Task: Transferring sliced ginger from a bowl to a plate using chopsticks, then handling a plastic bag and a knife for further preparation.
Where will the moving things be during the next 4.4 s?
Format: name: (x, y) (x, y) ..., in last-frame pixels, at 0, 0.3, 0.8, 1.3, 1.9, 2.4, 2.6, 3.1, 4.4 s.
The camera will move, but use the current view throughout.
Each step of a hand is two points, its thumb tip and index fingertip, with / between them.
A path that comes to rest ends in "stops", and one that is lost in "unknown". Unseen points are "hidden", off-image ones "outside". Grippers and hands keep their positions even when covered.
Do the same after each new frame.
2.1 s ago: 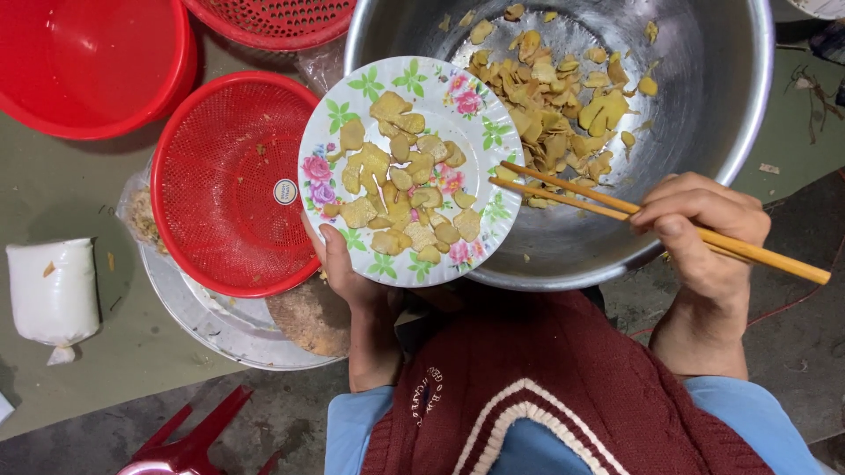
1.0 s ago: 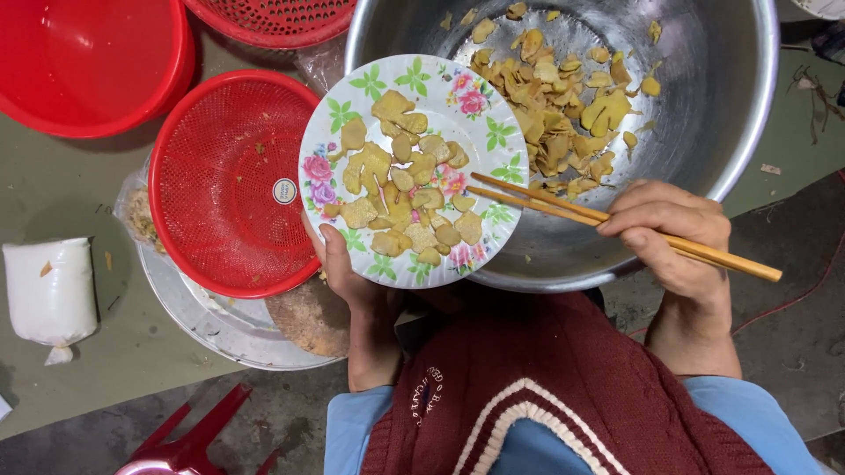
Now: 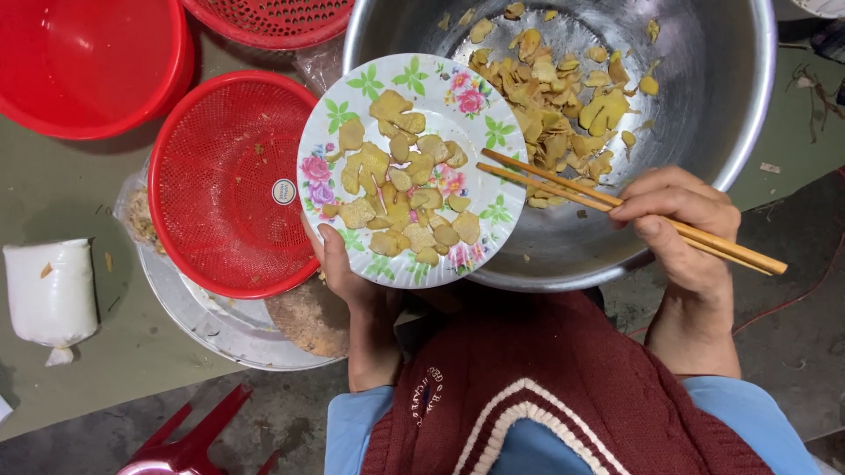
white floral plate: (412, 172) (413, 171) (410, 168) (410, 167) (415, 165) (416, 172) (416, 173) (420, 176) (440, 180)
pair of wooden chopsticks: (631, 214) (612, 218) (612, 224) (606, 216) (634, 206) (608, 244) (638, 227) (591, 187) (599, 221)
small pile of ginger slices: (400, 181) (401, 180) (396, 178) (396, 176) (401, 177) (402, 181) (401, 183) (401, 188) (439, 189)
left hand: (325, 228)/(311, 188) (325, 226)/(313, 188) (324, 226)/(310, 186) (323, 225)/(313, 186) (330, 225)/(315, 190) (331, 230)/(316, 192) (330, 232)/(316, 196) (336, 231)/(323, 202) (354, 227)/(346, 193)
right hand: (637, 220)/(615, 215) (621, 221)/(599, 216) (620, 227)/(598, 222) (613, 220)/(595, 213) (646, 210)/(624, 204) (614, 245)/(593, 240) (634, 222)/(616, 221) (585, 195)/(567, 187) (578, 224)/(559, 220)

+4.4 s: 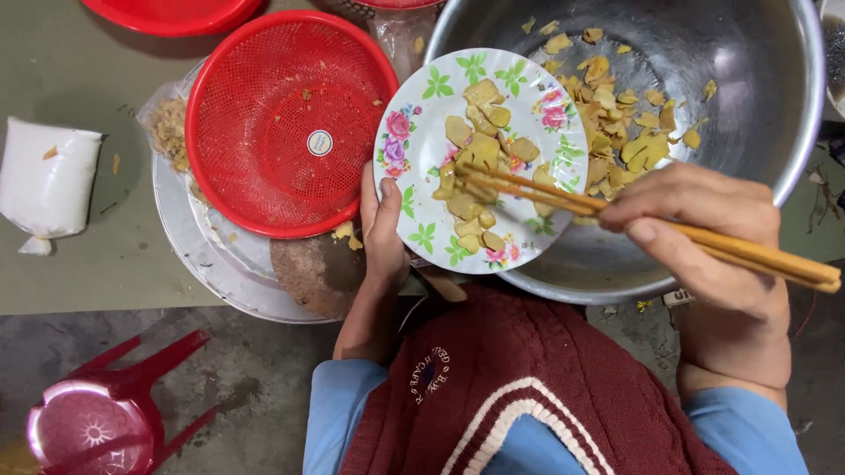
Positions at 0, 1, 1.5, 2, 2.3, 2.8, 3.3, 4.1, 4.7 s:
white floral plate: (481, 161) (471, 166) (475, 166) (474, 168) (421, 148) (434, 158) (442, 154) stops
pair of wooden chopsticks: (643, 224) (646, 191) (685, 196) (694, 184) (696, 223) (700, 170) (658, 194) (684, 182) (675, 183)
small pile of ginger slices: (477, 169) (470, 178) (475, 183) (472, 186) (420, 165) (432, 176) (439, 172) stops
left hand: (387, 181)/(383, 150) (378, 184)/(368, 152) (382, 181)/(381, 146) (378, 186)/(371, 153) (338, 187)/(326, 138) (336, 188)/(333, 144) (345, 185)/(339, 139) stops
right hand: (622, 221)/(601, 217) (628, 195)/(620, 181) (673, 192)/(658, 180) (680, 196)/(668, 178) (670, 227)/(659, 205) (677, 165)/(668, 156) (639, 197)/(636, 185) (674, 171)/(662, 162) (660, 177)/(648, 169)

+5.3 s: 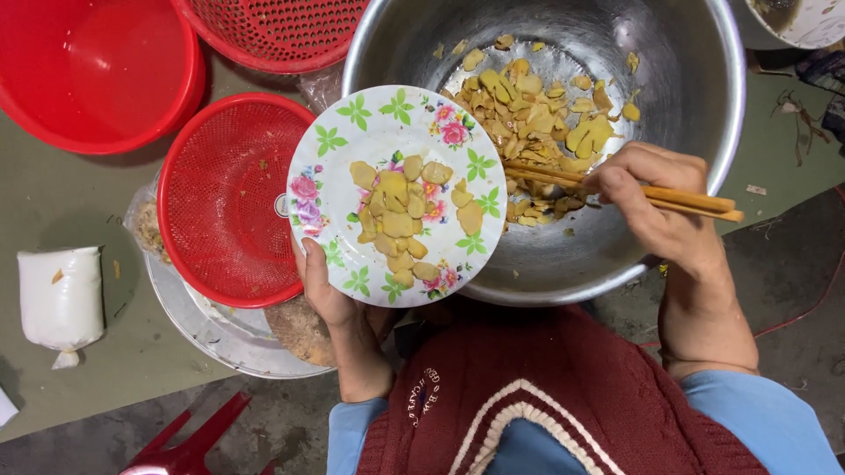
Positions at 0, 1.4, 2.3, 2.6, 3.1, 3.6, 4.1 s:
white floral plate: (396, 195) (411, 201) (435, 239) (434, 239) (425, 217) (412, 158) (417, 142)
pair of wooden chopsticks: (621, 191) (603, 240) (596, 286) (636, 305) (642, 261) (667, 257) (634, 250)
small pile of ginger slices: (397, 214) (411, 217) (431, 256) (431, 255) (427, 233) (415, 180) (416, 165)
left hand: (307, 244)/(299, 205) (328, 247)/(322, 211) (340, 281)/(347, 248) (345, 296)/(347, 260) (333, 261)/(327, 216) (300, 199)/(303, 150) (312, 176)/(316, 138)
right hand: (599, 174)/(586, 189) (593, 234)/(585, 227) (591, 279)/(581, 266) (640, 310)/(622, 286) (652, 270)/(631, 252) (684, 261)/(651, 240) (644, 257)/(615, 241)

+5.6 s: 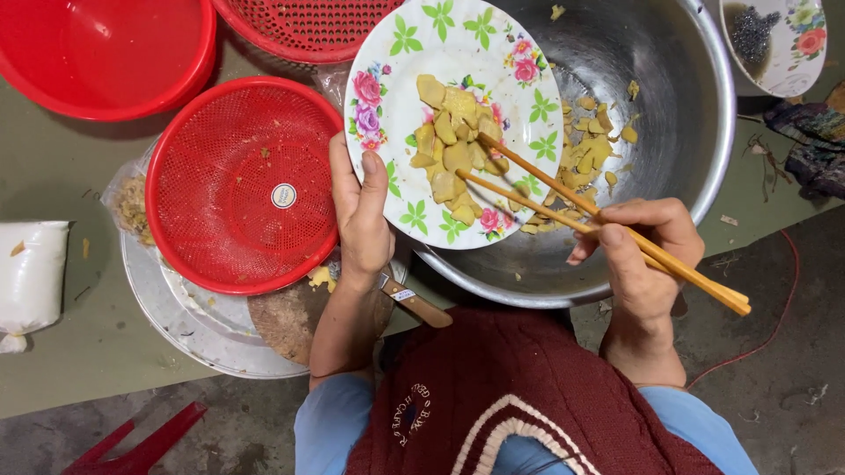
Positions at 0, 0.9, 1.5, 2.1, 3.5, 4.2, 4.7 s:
white floral plate: (454, 121) (447, 114) (426, 111) (433, 118) (470, 131) (471, 129) (490, 151)
pair of wooden chopsticks: (609, 231) (616, 220) (663, 228) (625, 217) (635, 203) (607, 226) (613, 196)
small pile of ginger slices: (452, 142) (449, 135) (432, 133) (439, 137) (474, 150) (470, 161) (485, 183)
left hand: (373, 155)/(371, 124) (372, 158)/(364, 126) (349, 154)/(342, 123) (354, 158)/(348, 127) (398, 165)/(396, 135) (400, 165)/(396, 137) (422, 175)/(425, 141)
right hand: (602, 227)/(610, 218) (626, 220)/(624, 210) (680, 220)/(652, 220) (643, 206)/(624, 210) (661, 200)/(640, 198) (611, 231)/(596, 213) (626, 186)/(606, 177)

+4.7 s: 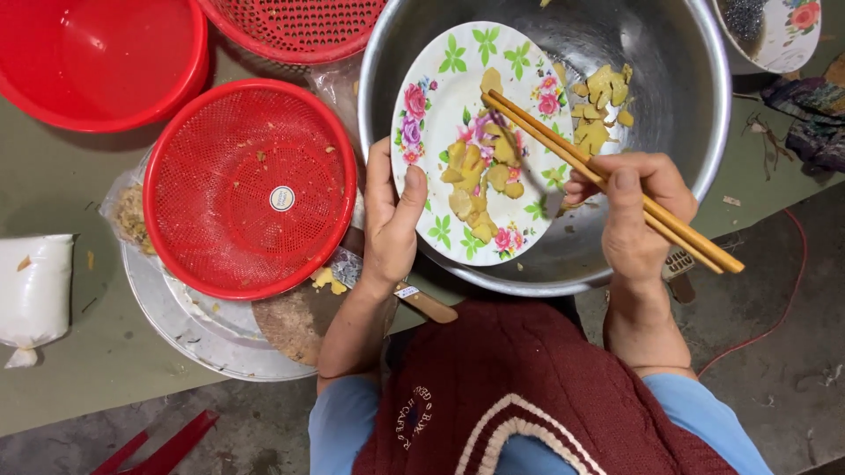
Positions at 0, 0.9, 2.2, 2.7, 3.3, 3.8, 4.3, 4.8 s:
white floral plate: (482, 142) (467, 130) (453, 126) (439, 120) stops
pair of wooden chopsticks: (607, 182) (626, 216) (609, 246) (642, 228) (650, 226) (639, 240) (657, 241) (650, 213)
small pile of ginger slices: (478, 175) (471, 165) (465, 154) (456, 141) stops
left hand: (415, 170)/(417, 137) (393, 162)/(393, 131) (378, 153)/(380, 125) (361, 152)/(360, 124) (362, 154)/(358, 123) (358, 152)/(356, 125) (359, 152)/(358, 127) (363, 154)/(363, 128)
right hand: (620, 172)/(600, 164) (631, 216)/(607, 206) (616, 239)/(587, 233) (636, 220)/(627, 213) (665, 221)/(645, 217) (642, 244)/(627, 231) (669, 242)/(643, 228) (653, 209)/(640, 202)

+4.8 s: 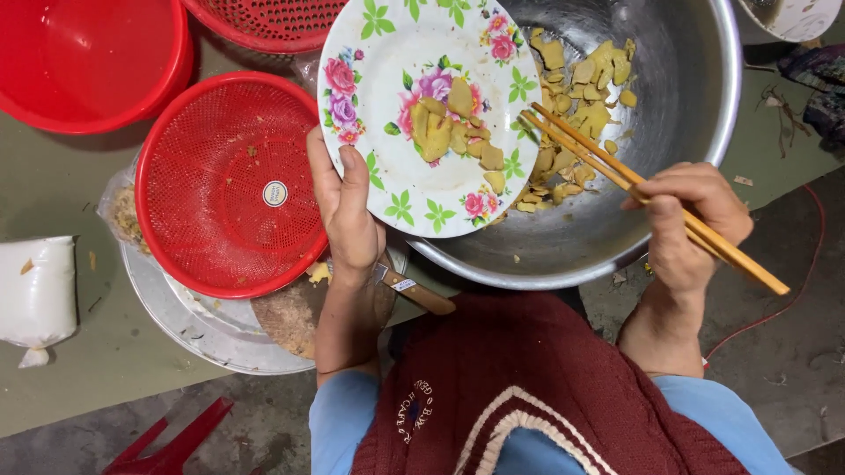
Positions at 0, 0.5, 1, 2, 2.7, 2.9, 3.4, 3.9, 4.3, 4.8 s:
white floral plate: (429, 108) (429, 108) (425, 107) (422, 104) (414, 102) (410, 100) (412, 100) (419, 106) (421, 106) (436, 111)
pair of wooden chopsticks: (655, 201) (640, 215) (659, 211) (670, 214) (633, 216) (666, 212) (608, 197) (621, 205) (623, 217) (617, 201)
small pile of ginger slices: (448, 125) (447, 125) (444, 126) (441, 122) (427, 118) (419, 113) (423, 114) (429, 121) (433, 122) (444, 128)
left hand: (348, 148)/(348, 120) (349, 149)/(346, 118) (350, 149)/(346, 117) (346, 145)/(344, 117) (339, 148)/(335, 118) (334, 145)/(330, 116) (345, 145)/(336, 116) (344, 150)/(338, 120) (344, 149)/(339, 117) (361, 151)/(360, 124)
right hand: (658, 196)/(645, 189) (645, 208)/(628, 200) (669, 186)/(647, 196) (683, 204)/(649, 198) (635, 200)/(611, 200) (672, 191)/(645, 196) (603, 195)/(597, 181) (630, 202)/(608, 189) (637, 219)/(610, 207) (625, 200)/(605, 189)

